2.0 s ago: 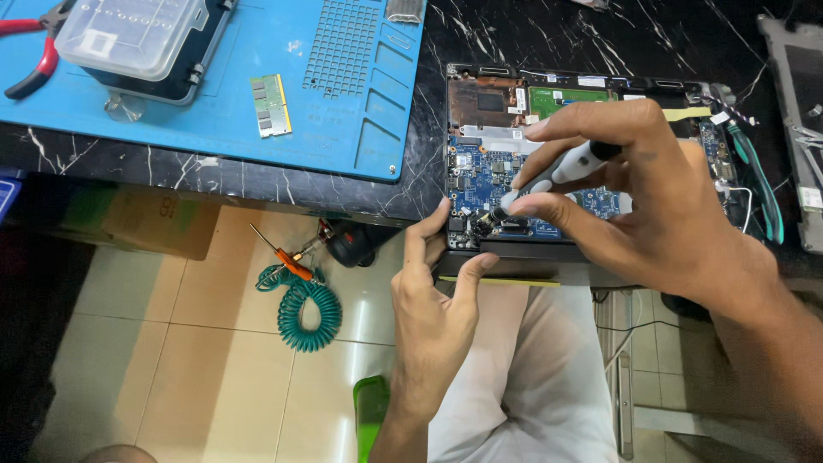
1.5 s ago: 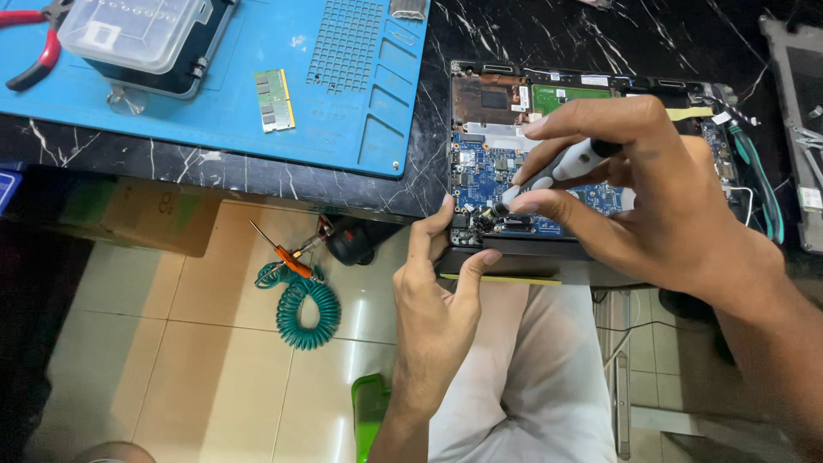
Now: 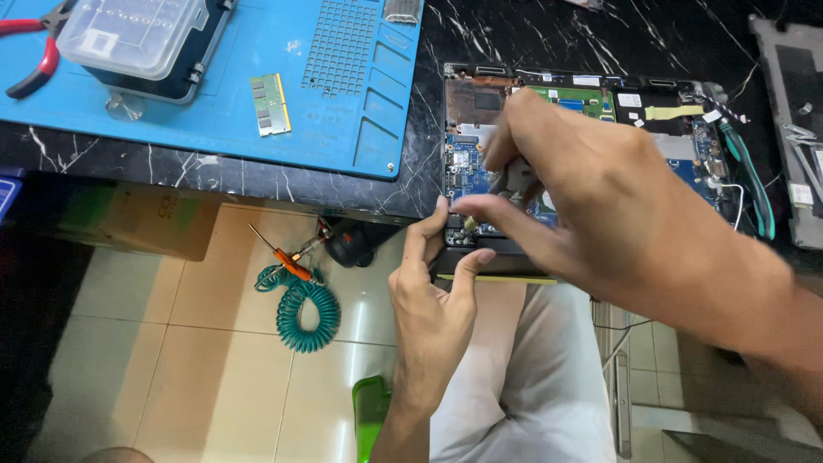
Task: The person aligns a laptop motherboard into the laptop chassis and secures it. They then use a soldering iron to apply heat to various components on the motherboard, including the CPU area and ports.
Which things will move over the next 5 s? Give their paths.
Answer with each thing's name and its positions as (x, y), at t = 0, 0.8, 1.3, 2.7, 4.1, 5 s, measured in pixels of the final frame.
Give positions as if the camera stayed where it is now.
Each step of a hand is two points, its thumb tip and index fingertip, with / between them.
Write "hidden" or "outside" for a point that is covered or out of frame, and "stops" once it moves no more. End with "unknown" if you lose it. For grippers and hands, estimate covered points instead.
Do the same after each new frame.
grey and black precision screwdriver: (512, 184) (515, 183) (511, 183) (595, 156) (608, 179) (606, 192)
tiny screw: hidden hidden hidden hidden (421, 166) (430, 183)
left hand: (486, 252)/(448, 203) (486, 251)/(449, 203) (485, 252)/(451, 214) (393, 161)/(393, 158) (426, 174)/(410, 132) (431, 193)/(428, 155)
right hand: (465, 207)/(499, 164) (458, 206)/(497, 163) (452, 198)/(508, 167) (558, 166)/(625, 128) (632, 178)/(711, 166) (642, 202)/(720, 185)

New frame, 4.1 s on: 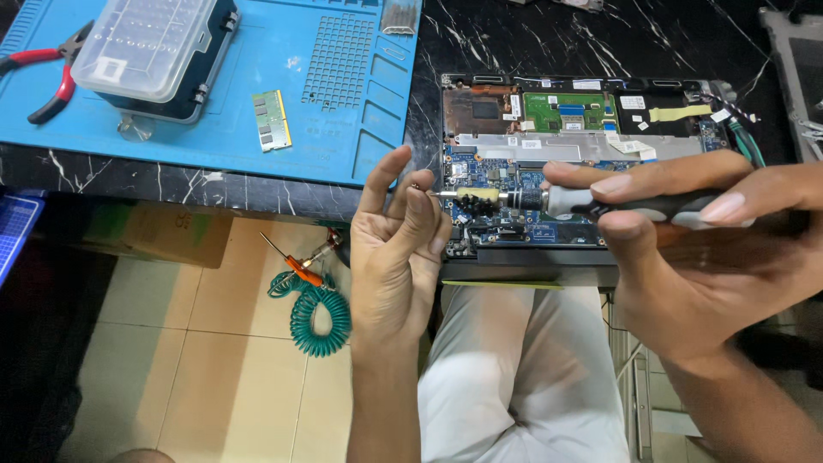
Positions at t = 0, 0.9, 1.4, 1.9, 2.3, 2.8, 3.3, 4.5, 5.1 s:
grey and black precision screwdriver: (598, 205) (595, 218) (590, 228) (588, 228) (594, 229) (590, 237) (602, 238) (586, 183) (571, 190)
tiny screw: (415, 186) (424, 204) (420, 205) (420, 209) (424, 209) (419, 215) (429, 214) hidden hidden
left hand: (419, 196)/(405, 152) (424, 215)/(423, 174) (431, 218)/(421, 184) (412, 216)/(428, 201) (413, 219)/(434, 204) (409, 223)/(426, 211) (415, 223)/(439, 213) (505, 268)/(472, 227) (499, 270)/(468, 231)
right hand: (621, 204)/(704, 192) (631, 231)/(714, 211) (626, 244)/(704, 245) (623, 244)/(703, 245) (631, 244)/(700, 236) (628, 254)/(702, 250) (638, 252)/(696, 237) (561, 186)/(625, 113) (547, 196)/(601, 123)

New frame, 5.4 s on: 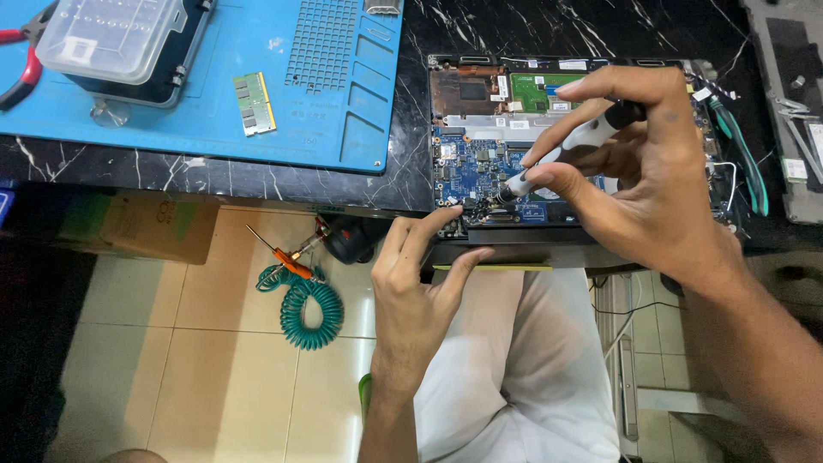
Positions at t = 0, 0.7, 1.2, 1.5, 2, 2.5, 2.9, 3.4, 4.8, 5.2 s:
grey and black precision screwdriver: (553, 162) (525, 174) (519, 170) (517, 170) (504, 184) (519, 175) (504, 180) (505, 187) (658, 193) (655, 196)
left hand: (485, 247)/(457, 211) (485, 246)/(457, 211) (483, 242)/(458, 210) (483, 243)/(457, 211) (483, 242)/(458, 211) (481, 244)/(457, 215) (481, 244)/(456, 212) (485, 242)/(460, 210) (493, 230)/(507, 226) (420, 185)/(384, 154)
right hand: (530, 169)/(578, 93) (476, 186)/(540, 141) (482, 194)/(515, 154) (470, 195)/(520, 146) (486, 208)/(490, 194) (445, 201)/(519, 151) (455, 217)/(501, 151) (499, 209)/(493, 156) (637, 180)/(734, 159) (644, 183)/(729, 168)

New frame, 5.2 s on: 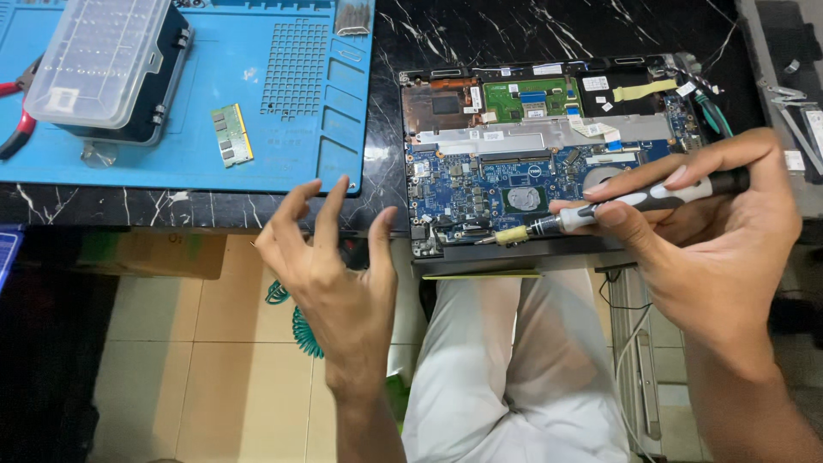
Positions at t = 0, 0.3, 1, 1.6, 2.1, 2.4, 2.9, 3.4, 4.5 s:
grey and black precision screwdriver: (615, 210) (598, 210) (584, 218) (581, 212) (590, 221) (613, 237) (741, 245) outside outside
tiny screw: hidden hidden hidden hidden (440, 228) (462, 234) (591, 218) (751, 253) (762, 228)
left hand: (387, 208)/(347, 181) (355, 196)/(362, 181) (343, 187)/(353, 187) (343, 176)/(351, 175) (427, 234)/(405, 203) (462, 240)/(442, 215) (588, 229)/(568, 199) (753, 259)/(726, 230) (737, 251)/(747, 241)
right hand: (602, 197)/(686, 179) (582, 201)/(663, 175) (573, 207)/(647, 187) (578, 202)/(654, 186) (617, 212)/(692, 214) (636, 240)/(705, 236) (777, 246)/outside outside outside

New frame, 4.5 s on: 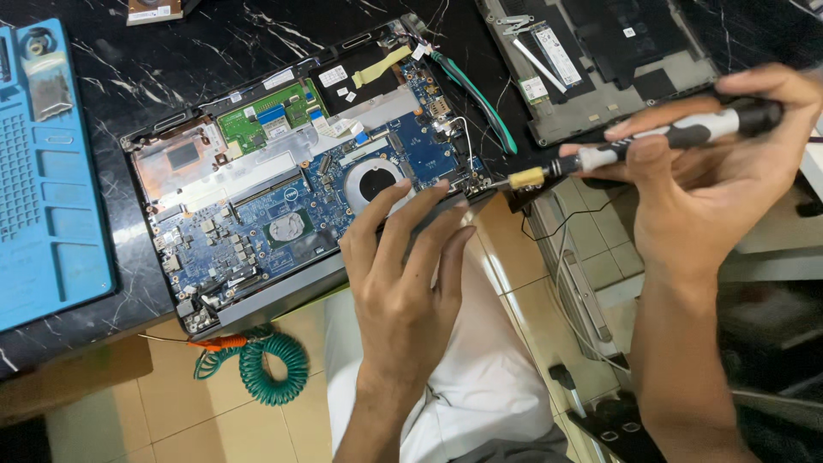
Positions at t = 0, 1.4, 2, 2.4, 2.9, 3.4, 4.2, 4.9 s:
grey and black precision screwdriver: (630, 149) (567, 109) (528, 123) (527, 126) (510, 121) (532, 120) (523, 125) (517, 125)
left hand: (463, 222)/(461, 212) (449, 206)/(449, 200) (447, 207)/(446, 200) stops
right hand: (638, 133)/(717, 97) (533, 114)/(603, 30) (504, 141)/(554, 114) (495, 149)/(534, 82) (497, 135)/(523, 75) (480, 129)/(550, 97) (486, 161)/(532, 83) (480, 152)/(534, 80)

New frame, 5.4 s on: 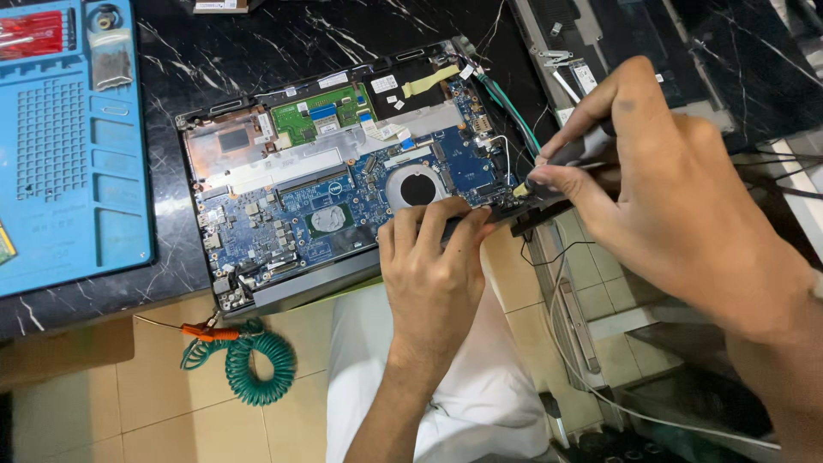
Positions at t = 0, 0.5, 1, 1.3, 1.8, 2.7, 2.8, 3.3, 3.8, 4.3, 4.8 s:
grey and black precision screwdriver: (566, 157) (566, 160) (563, 157) (560, 156) (580, 154) (238, 216) (230, 219) (242, 228) (345, 213) (596, 198) (646, 199)
tiny screw: hidden hidden hidden hidden hidden hidden hidden hidden hidden (443, 201) (519, 185)
left hand: (486, 214)/(482, 214) (487, 213)/(482, 213) (486, 213)/(482, 213) (487, 216)/(481, 213) (487, 216)/(483, 211) (132, 266)/(111, 253) (118, 267)/(116, 256) (122, 262)/(123, 259) (138, 259)/(137, 256) (433, 203)/(446, 194) (512, 188)/(521, 182)
right hand: (539, 178)/(584, 127) (540, 187)/(568, 135) (533, 185)/(574, 117) (531, 173)/(577, 125) (533, 171)/(596, 122) (214, 215)/(268, 177) (212, 218)/(258, 182) (226, 225)/(276, 189) (335, 203)/(400, 180) (610, 193)/(660, 191) (660, 192)/(715, 201)

